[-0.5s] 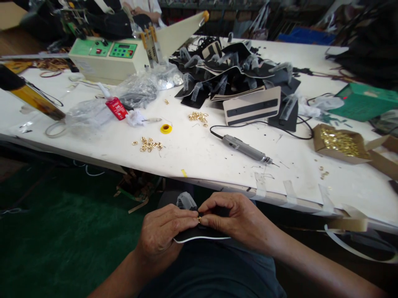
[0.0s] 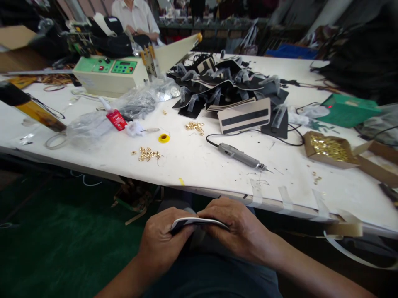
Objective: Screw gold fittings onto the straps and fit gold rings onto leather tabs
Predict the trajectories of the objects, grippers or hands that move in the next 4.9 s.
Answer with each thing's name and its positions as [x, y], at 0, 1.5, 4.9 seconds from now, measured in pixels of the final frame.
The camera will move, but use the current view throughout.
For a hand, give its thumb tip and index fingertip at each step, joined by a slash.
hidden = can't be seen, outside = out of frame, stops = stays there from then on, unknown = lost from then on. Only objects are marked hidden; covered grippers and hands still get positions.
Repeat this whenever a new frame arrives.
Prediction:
black and beige bag panel with wrapped handle: [197, 223] [208, 181] hidden
left hand: [192, 221]/[198, 220] [211, 173]/[211, 169] unknown
right hand: [205, 225]/[197, 226] [220, 171]/[218, 173] [337, 198]/[329, 196]

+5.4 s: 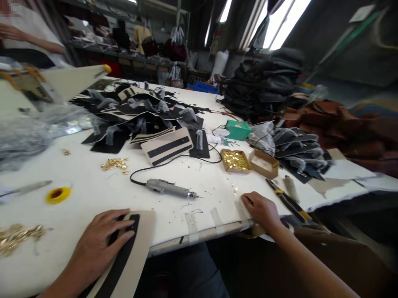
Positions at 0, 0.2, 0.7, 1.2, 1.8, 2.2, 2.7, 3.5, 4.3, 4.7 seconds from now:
black and beige bag panel with wrapped handle: [124, 261] [107, 280] [113, 282] [110, 288] [112, 286] [112, 287] [114, 283] [119, 286] [117, 290] [117, 289]
grey electric screwdriver: [170, 189] [170, 189] [170, 189] [170, 189] [170, 189] [170, 189] [168, 187] [132, 192] [128, 195] [126, 196]
small gold screw: hidden hidden [199, 212] [166, 217] [126, 222] [126, 224] [127, 225] [127, 225] hidden hidden
left hand: [132, 231]/[133, 222] [128, 227]/[133, 220] [126, 231]/[129, 222] [125, 229]/[124, 223] [125, 230]/[125, 221] [126, 229]/[126, 221] stops
right hand: [245, 197]/[243, 200] [242, 198]/[243, 198] [198, 213]/[203, 215] [125, 225]/[126, 229] [129, 221]/[132, 224] [127, 221]/[130, 225] [163, 194]/[166, 183] [93, 207]/[112, 204] [91, 210]/[108, 214] [92, 213]/[106, 218]

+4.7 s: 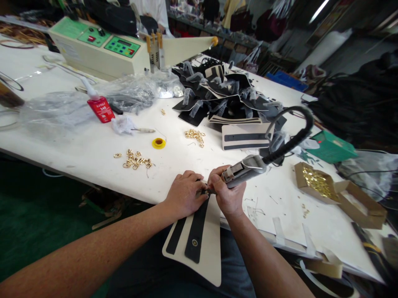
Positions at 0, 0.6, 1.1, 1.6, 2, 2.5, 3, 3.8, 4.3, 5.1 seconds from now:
black and beige bag panel with wrapped handle: [195, 234] [196, 230] [199, 222] [210, 248] [262, 266] [217, 245] [205, 215] [210, 229] [211, 228] [214, 245]
gold ring fitting: hidden hidden hidden hidden [275, 245] [224, 258] [221, 242] [220, 254] [225, 255] [217, 287]
grey electric screwdriver: [239, 173] [233, 175] [242, 163] [249, 185] [254, 187] stops
left hand: [206, 195]/[207, 190] [206, 196]/[207, 189] [208, 198]/[210, 185] [212, 202]/[212, 187] [208, 235]/[190, 203] [196, 227]/[202, 225] [210, 243]/[209, 222] [208, 240]/[206, 240] [207, 237]/[208, 224] [194, 212]/[198, 194]
right hand: [212, 174]/[213, 181] [211, 173]/[214, 183] [225, 168]/[227, 165] [247, 190]/[251, 179] [285, 268]/[275, 258] [233, 286]/[229, 285] [220, 248]/[222, 236] [220, 256]/[211, 259] [225, 256]/[223, 259] [236, 261]/[226, 258]

